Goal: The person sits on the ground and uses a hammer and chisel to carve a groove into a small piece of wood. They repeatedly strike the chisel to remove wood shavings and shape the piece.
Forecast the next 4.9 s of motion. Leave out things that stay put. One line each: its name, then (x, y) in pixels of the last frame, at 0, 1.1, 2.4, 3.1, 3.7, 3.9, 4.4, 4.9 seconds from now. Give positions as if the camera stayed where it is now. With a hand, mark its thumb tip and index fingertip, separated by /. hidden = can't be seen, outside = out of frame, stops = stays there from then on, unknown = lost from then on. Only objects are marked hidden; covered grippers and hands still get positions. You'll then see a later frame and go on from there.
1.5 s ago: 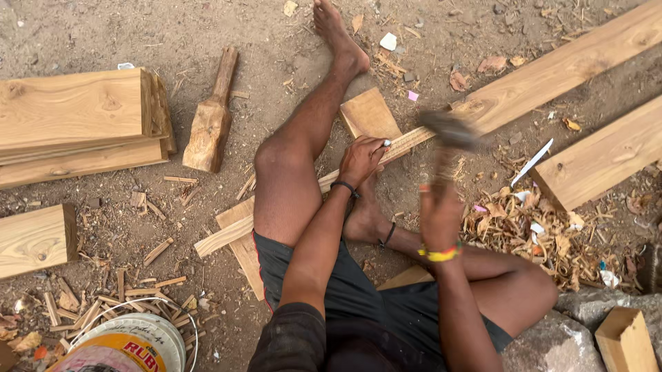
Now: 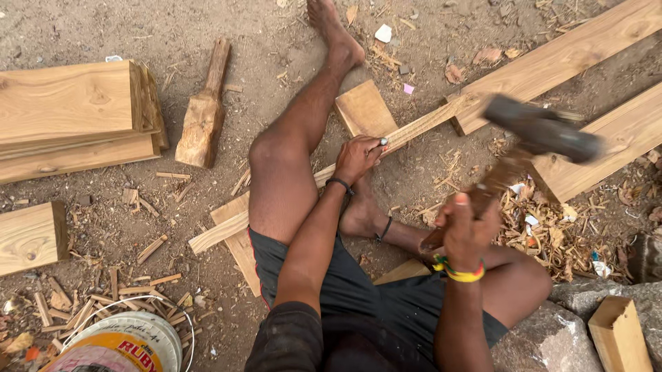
metal hammer with wooden handle: (505, 174) (503, 175) (583, 227) (438, 175) (490, 183) (408, 178) (413, 223) (409, 224)
metal chisel: (378, 146) (369, 143) (373, 144) (370, 144) (374, 147) (371, 148) (363, 138) (365, 136)
long narrow grooved wooden plank: (325, 176) (325, 176) (325, 176) (325, 176) (325, 176) (325, 176) (340, 166) (345, 168)
left hand: (381, 148)/(381, 144) (372, 145)/(373, 138) (378, 146)/(376, 143) (376, 147)/(375, 143) (376, 149)/(376, 145) (375, 150)/(376, 147) (370, 141)/(370, 140) (373, 135)/(371, 131)
right hand: (463, 194)/(466, 192) (465, 202)/(466, 203) (504, 218)/(511, 205) (418, 204)/(422, 209) (442, 197)/(445, 194) (405, 204)/(414, 203) (404, 224)/(403, 227) (402, 225)/(401, 227)

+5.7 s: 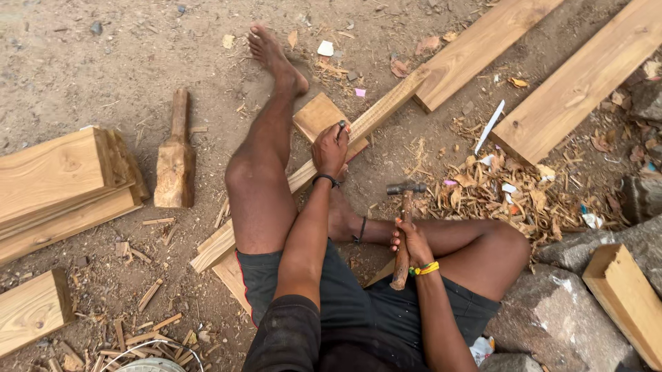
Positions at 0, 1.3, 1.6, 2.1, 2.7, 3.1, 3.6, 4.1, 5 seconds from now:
metal hammer with wooden handle: (405, 221) (415, 204) (417, 190) (413, 183) (529, 157) (394, 161) (510, 144) (421, 156) (445, 153)
metal chisel: (339, 130) (344, 133) (346, 133) (352, 132) (358, 135) (359, 135) (358, 136) (363, 140) (364, 140)
left hand: (345, 130)/(343, 130) (351, 131)/(349, 127) (351, 138)/(352, 134) (358, 135)/(356, 132) (361, 137)/(360, 130) (361, 137)/(364, 128) (362, 138)/(362, 133) (364, 142)/(366, 135) (365, 144)/(365, 139)
right hand: (400, 222)/(398, 222) (397, 223)/(403, 225) (400, 217)/(405, 226) (398, 218)/(409, 219) (441, 181)/(457, 171) (399, 197)/(412, 189) (440, 185)/(455, 179) (410, 192)/(425, 187) (420, 193)/(437, 186)

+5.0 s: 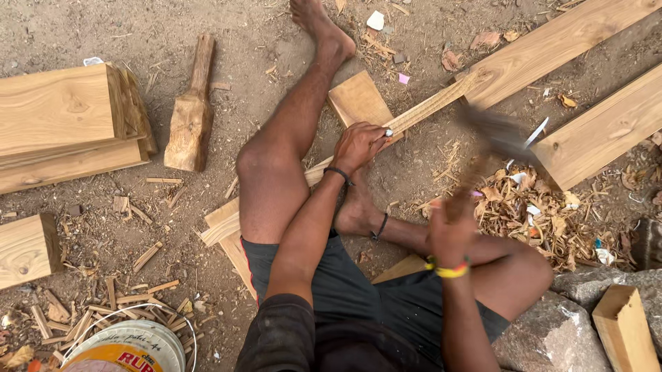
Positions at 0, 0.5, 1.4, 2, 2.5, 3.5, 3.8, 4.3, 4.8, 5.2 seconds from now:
metal hammer with wooden handle: (476, 170) (535, 201) (417, 181) (523, 183) (471, 183) (420, 189) (442, 191) (513, 173) (476, 159) (434, 179)
metal chisel: (384, 135) (374, 132) (374, 126) (380, 136) (376, 137) (379, 141) (364, 127) (368, 130) stops
left hand: (384, 140)/(384, 135) (377, 134)/(377, 129) (371, 133)/(377, 125) (381, 140)/(383, 133) (379, 137)/(379, 132) (379, 146)/(382, 137) (370, 134)/(370, 128) stops
right hand: (441, 207)/(461, 203) (460, 226)/(471, 222) (404, 225)/(415, 223) (454, 206)/(469, 203) (440, 221)/(446, 221) (407, 223)/(414, 227) (419, 223)/(423, 229) (453, 213)/(460, 213) (433, 195)/(446, 192) (416, 218)/(425, 217)

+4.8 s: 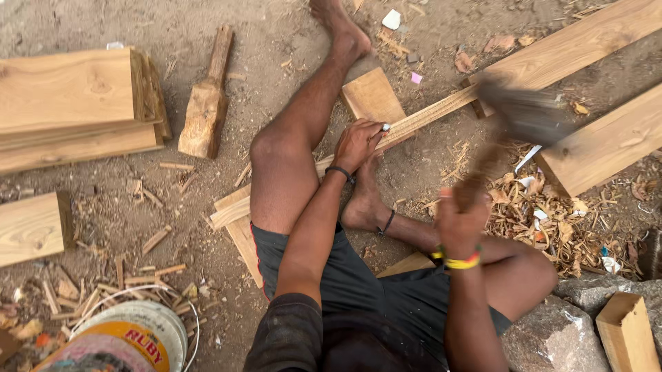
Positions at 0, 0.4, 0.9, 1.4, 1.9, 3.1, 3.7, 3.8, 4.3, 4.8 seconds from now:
metal hammer with wooden handle: (488, 160) (445, 180) (604, 213) (446, 170) (597, 248) (575, 175) (518, 187) (585, 230) (414, 174) (551, 202)
right hand: (443, 196)/(456, 193) (426, 218)/(435, 218) (512, 206)/(523, 200) (427, 214)/(431, 212) (542, 237)/(538, 223) (480, 201)/(483, 192) (457, 236)/(463, 225) (498, 243)/(503, 225) (409, 211)/(421, 207) (467, 230)/(480, 225)

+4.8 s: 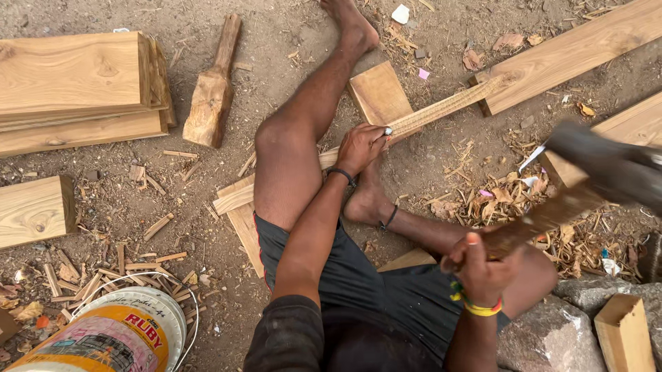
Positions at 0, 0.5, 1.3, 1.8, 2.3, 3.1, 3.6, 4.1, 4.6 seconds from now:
metal hammer with wooden handle: (559, 209) (425, 171) (445, 154) (447, 143) (414, 171) (417, 171) (439, 172) (470, 180) (598, 186)
long narrow grooved wooden plank: (352, 149) (352, 149) (352, 149) (362, 152) stops
left hand: (385, 138)/(387, 132) (386, 136)/(388, 130) (379, 136)/(378, 130) (386, 136)/(379, 134) (385, 136)/(381, 133) (379, 136)/(380, 130) (384, 129)/(383, 123) (388, 128)/(389, 123) (391, 129)/(394, 120)
right hand: (473, 233)/(486, 229) (419, 212)/(433, 210) (430, 169)/(433, 173) (431, 155)/(431, 160) (400, 171)/(397, 184) (405, 176)/(402, 187) (419, 193)/(420, 191) (429, 210)/(438, 212) (488, 196)/(506, 196)

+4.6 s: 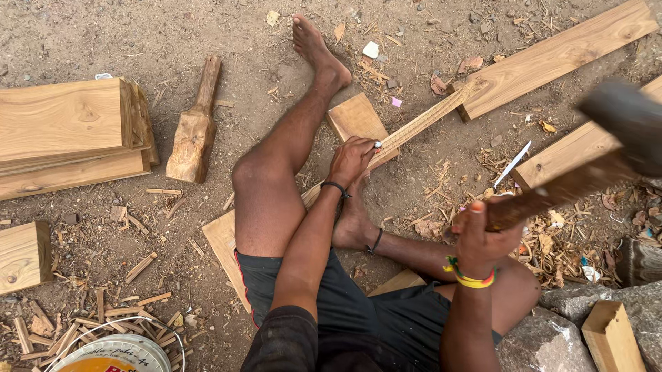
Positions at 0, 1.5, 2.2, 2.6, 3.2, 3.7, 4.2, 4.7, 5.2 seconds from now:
metal hammer with wooden handle: (569, 186) (477, 215) (411, 188) (476, 202) (415, 181) (526, 192) (404, 188) (541, 210) (428, 192)
metal chisel: (373, 148) (377, 153) (374, 157) (368, 153) (368, 153) (368, 151) (370, 161) (374, 158) (375, 163)
left hand: (375, 151)/(377, 142) (378, 153)/(378, 148) (376, 159)/(379, 152) (372, 156)/(372, 150) (371, 154)/(371, 147) (373, 153)/(371, 148) (374, 158)/(375, 152) (376, 160)/(376, 157) (376, 166)/(378, 159)
right hand: (472, 204)/(488, 203) (435, 241)/(446, 241) (416, 225)/(431, 219) (438, 241)/(446, 243) (420, 214)/(438, 212) (454, 229)/(467, 233) (416, 223)/(430, 220) (465, 235)/(477, 235) (427, 225)/(443, 223)

